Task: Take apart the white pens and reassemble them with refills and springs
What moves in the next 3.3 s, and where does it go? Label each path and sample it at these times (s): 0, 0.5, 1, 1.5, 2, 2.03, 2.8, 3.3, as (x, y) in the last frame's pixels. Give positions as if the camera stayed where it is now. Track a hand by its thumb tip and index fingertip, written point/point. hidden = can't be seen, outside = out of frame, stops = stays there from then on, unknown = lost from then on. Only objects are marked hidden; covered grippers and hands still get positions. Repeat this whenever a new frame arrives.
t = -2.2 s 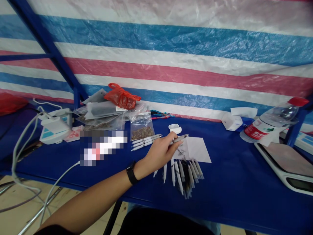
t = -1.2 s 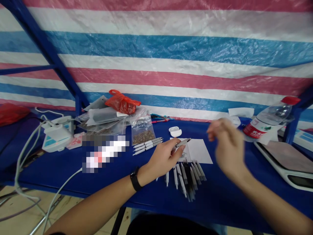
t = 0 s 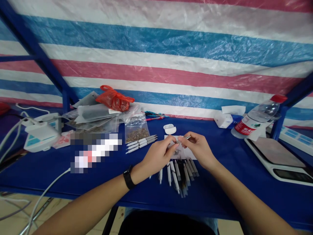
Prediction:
white pen barrel: (174, 142) (174, 140) (170, 142) (169, 144) (166, 139) (166, 139) (165, 135) hidden
grey pen grip section: (185, 138) (184, 136) (204, 130) (191, 136) (187, 145) (185, 146) (192, 135) (197, 153)
black ink refill: hidden hidden (179, 138) (180, 140) (175, 134) (176, 134) (173, 131) (167, 127)
left hand: (177, 145)/(176, 147) (177, 144)/(175, 146) (175, 142)/(175, 146) (176, 144)/(176, 147) (170, 139)/(171, 141) (171, 139)/(171, 141) (167, 135)/(168, 137) (163, 130)/(162, 132)
right hand: (176, 138)/(183, 144) (182, 137)/(182, 137) (205, 124)/(204, 128) (187, 138)/(188, 143) (183, 148)/(187, 151) (182, 148)/(186, 152) (186, 133)/(187, 143) (186, 143)/(188, 154)

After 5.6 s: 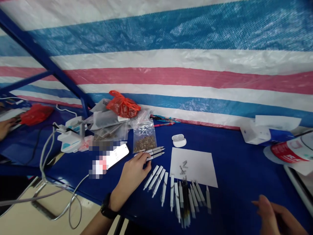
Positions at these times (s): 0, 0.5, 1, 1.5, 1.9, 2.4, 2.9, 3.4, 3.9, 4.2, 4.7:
white pen barrel: (149, 158) (146, 158) (165, 142) (159, 143) (164, 149) (181, 182) (184, 183) (183, 179) (183, 182) (183, 183) (183, 185)
grey pen grip section: (158, 155) (153, 153) (174, 139) (168, 139) (172, 147) (193, 178) (196, 180) (195, 178) (196, 180) stops
left hand: (146, 160)/(148, 159) (143, 158)/(145, 160) (166, 143)/(169, 142) (158, 145)/(159, 142) (163, 152)/(165, 149) (183, 182)/(183, 173) (184, 185)/(185, 178) (183, 183)/(183, 177) (184, 183)/(184, 177) (185, 182)/(184, 179) (187, 184)/(181, 184)

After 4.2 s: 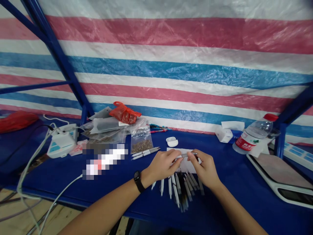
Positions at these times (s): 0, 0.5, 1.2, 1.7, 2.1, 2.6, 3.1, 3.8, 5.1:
grey pen grip section: (188, 155) (190, 154) (190, 153) (190, 153) (190, 152) (190, 153) (190, 153) (207, 143) (188, 158)
black ink refill: hidden hidden hidden hidden hidden hidden hidden (186, 148) (169, 139)
left hand: (181, 157)/(179, 160) (182, 159)/(178, 164) (183, 159)/(179, 164) (185, 157)/(179, 164) (184, 158)/(182, 163) (183, 158)/(183, 162) (183, 158)/(183, 162) (179, 153)/(181, 158) (167, 141)/(168, 142)
right hand: (187, 152)/(189, 163) (188, 151)/(191, 164) (186, 154)/(186, 156) (189, 154)/(188, 146) (188, 152)/(188, 146) (185, 154)/(185, 147) (185, 154)/(185, 148) (204, 140)/(204, 142) (183, 158)/(182, 159)

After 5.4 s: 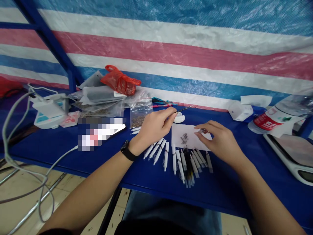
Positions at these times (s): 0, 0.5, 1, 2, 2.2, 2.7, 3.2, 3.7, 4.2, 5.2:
white pen barrel: hidden hidden hidden (158, 124) (158, 123) (161, 128) (163, 120) (156, 126) (150, 131) (160, 124)
grey pen grip section: (203, 131) (197, 138) (190, 141) (194, 141) stops
black ink refill: (177, 112) (195, 120) (193, 120) (220, 141) (219, 146) (215, 153) (217, 142) (218, 132) (205, 140) (221, 133)
left hand: (175, 115)/(175, 116) (184, 126)/(183, 128) (183, 125)/(182, 127) (164, 122)/(163, 124) (164, 122)/(163, 124) (167, 123)/(166, 127) (162, 121)/(163, 124) (166, 123)/(164, 128) (153, 133)/(154, 136) (165, 123)/(164, 127)
right hand: (197, 132)/(193, 130) (187, 142)/(188, 132) (185, 145)/(182, 140) (216, 116)/(218, 135) (212, 120)/(214, 138) (206, 124)/(209, 142) (199, 130)/(204, 145) (212, 122)/(216, 139) (193, 132)/(209, 146) (209, 125)/(216, 140)

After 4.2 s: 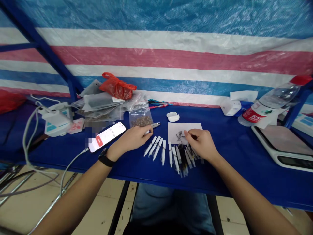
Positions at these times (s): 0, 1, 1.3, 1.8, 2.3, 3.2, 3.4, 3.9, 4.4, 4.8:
grey pen grip section: (202, 159) (202, 159) (202, 159) (200, 153) hidden hidden (186, 140) (199, 135) (219, 127) (200, 128)
white pen barrel: (148, 132) (156, 125) (158, 129) (156, 129) (153, 130) (160, 129) (159, 128) (163, 128) (170, 136) (170, 136)
black ink refill: (194, 136) (208, 129) (211, 138) hidden hidden hidden hidden hidden hidden hidden
black ink refill: hidden hidden hidden hidden hidden hidden hidden (190, 131) (190, 129) (183, 132)
left hand: (150, 133)/(152, 135) (160, 124)/(160, 127) (161, 127)/(158, 132) (150, 136)/(144, 137) (152, 134)/(149, 133) (158, 130)/(156, 131) (158, 130)/(156, 130) (163, 129)/(162, 130) (172, 135)/(171, 137) (174, 135)/(172, 135)
right hand: (183, 130)/(198, 141) (197, 123)/(204, 136) (201, 136)/(208, 144) (199, 152)/(202, 155) (191, 128)/(191, 133) (176, 144)/(182, 148) (174, 143)/(183, 147) (200, 116)/(207, 127) (205, 114)/(209, 127) (188, 122)/(192, 129)

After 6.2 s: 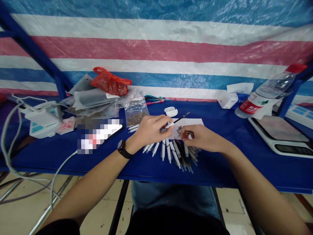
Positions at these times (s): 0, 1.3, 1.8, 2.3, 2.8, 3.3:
grey pen grip section: (190, 134) hidden (200, 118) (205, 116) (203, 118) hidden
white pen barrel: (167, 127) (168, 128) (169, 127) (177, 136) (178, 138) (178, 131)
black ink refill: (180, 118) (182, 119) (180, 119) (188, 126) (188, 128) (185, 121)
left hand: (171, 125)/(170, 126) (172, 126)/(170, 127) (173, 128)/(171, 129) (183, 142)/(179, 138) (184, 144)/(180, 140) (184, 137)/(178, 134)
right hand: (185, 140)/(183, 140) (184, 128)/(181, 128) (184, 119)/(186, 121) (198, 116)/(198, 121) (195, 119)/(193, 121) (190, 114)/(191, 118)

